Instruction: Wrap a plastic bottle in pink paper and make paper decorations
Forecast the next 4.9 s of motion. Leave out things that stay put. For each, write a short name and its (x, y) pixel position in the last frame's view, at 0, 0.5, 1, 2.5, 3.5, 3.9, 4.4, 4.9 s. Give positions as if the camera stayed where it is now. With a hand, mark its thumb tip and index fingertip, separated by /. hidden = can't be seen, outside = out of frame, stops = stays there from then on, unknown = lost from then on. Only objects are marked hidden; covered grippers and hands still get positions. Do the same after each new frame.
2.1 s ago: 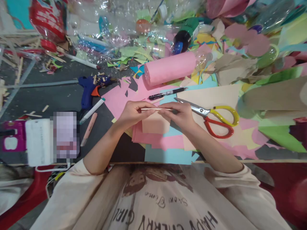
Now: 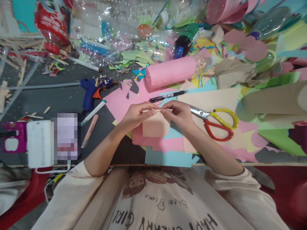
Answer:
right hand: (160, 110)/(161, 112) (161, 107)/(162, 116) (160, 108)/(163, 116) (158, 110)/(160, 112) (160, 108)/(166, 118) (160, 108)/(161, 115) stops

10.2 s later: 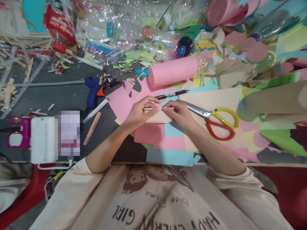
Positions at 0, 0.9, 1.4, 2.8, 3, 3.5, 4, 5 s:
small beige paper piece: (158, 116) (159, 115) (158, 113) (153, 108) (156, 110) (157, 114) (157, 113) (168, 100)
left hand: (161, 108)/(160, 104) (159, 108)/(160, 109) (157, 105)/(159, 106) (156, 108)/(155, 101) (159, 109)/(153, 104) (161, 109)/(156, 111) (163, 111)/(157, 112) (103, 97)/(92, 90)
right hand: (161, 108)/(165, 114) (164, 107)/(169, 117) (160, 108)/(163, 111) (156, 113)/(162, 117) (154, 116)/(159, 121) (154, 120)/(157, 119) (155, 117)/(160, 118) (168, 101)/(174, 105)

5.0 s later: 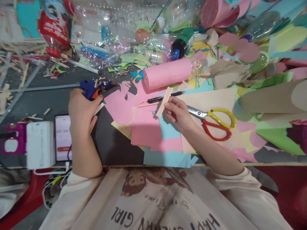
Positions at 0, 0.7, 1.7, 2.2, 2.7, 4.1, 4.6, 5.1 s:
small beige paper piece: (164, 102) (165, 100) (166, 100) (163, 103) (160, 105) (156, 113) (157, 110) (159, 108)
blue hot glue gun: (94, 88) (128, 100) (130, 101) (129, 100) (127, 99) (105, 86) (93, 85) (91, 85)
left hand: (100, 100)/(88, 94) (130, 112)/(120, 98) (128, 111)/(121, 100) (127, 111)/(120, 99) (126, 110)/(119, 99) (116, 100)/(101, 90) (101, 92)/(84, 88) (152, 107)/(155, 103)
right hand: (163, 103)/(170, 107) (165, 101)/(171, 105) (164, 100)/(171, 105) (161, 104)/(168, 107) (160, 107)/(166, 109) (153, 117)/(162, 117) (157, 113)/(161, 115) (157, 110)/(159, 111)

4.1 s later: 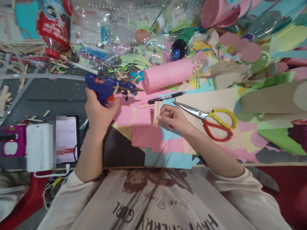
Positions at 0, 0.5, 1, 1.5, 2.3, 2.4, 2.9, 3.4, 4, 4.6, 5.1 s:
small beige paper piece: (156, 114) (158, 111) (159, 109) (159, 109) (161, 108) (159, 109) (155, 107) (154, 109) (153, 110) (155, 109) (157, 109)
blue hot glue gun: (105, 88) (92, 87) stops
left hand: (117, 101)/(101, 91) (101, 93)/(83, 90) (152, 108)/(155, 104) (149, 111)/(154, 101) (155, 113)/(154, 113) (154, 112)/(152, 114) (148, 108)/(146, 109) (153, 113)/(148, 100) (153, 113)/(147, 98) (153, 113)/(146, 100) (152, 112)/(142, 100)
right hand: (154, 118)/(162, 118) (157, 114)/(161, 116) (158, 111)/(160, 112) (157, 110)/(161, 113) (159, 112)/(161, 111) (158, 113)/(161, 112) (159, 109)/(158, 108) (158, 111)/(156, 109) (157, 113)/(155, 106) (160, 111)/(164, 97) (161, 109)/(165, 97)

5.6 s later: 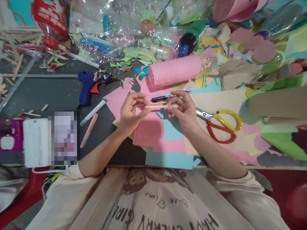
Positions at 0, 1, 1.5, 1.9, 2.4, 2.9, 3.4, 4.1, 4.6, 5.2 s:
small beige paper piece: (161, 107) (159, 109) (159, 111) (157, 112) (155, 110) (155, 109) (161, 104) (167, 99) (156, 112) (155, 111)
left hand: (154, 109)/(145, 97) (155, 112)/(153, 111) (155, 113)/(155, 112) (158, 115)/(159, 114) (153, 111)/(155, 111) (156, 110)/(149, 110) (153, 109)/(146, 102) (143, 98)/(138, 101) (127, 91)/(123, 89) (155, 111)/(151, 110)
right hand: (165, 107)/(171, 95) (162, 112)/(163, 105) (161, 111)/(161, 113) (159, 113)/(159, 114) (161, 111)/(159, 112) (163, 110)/(162, 113) (169, 105)/(168, 105) (175, 100)/(173, 102) (162, 109)/(161, 111) (160, 110)/(157, 111)

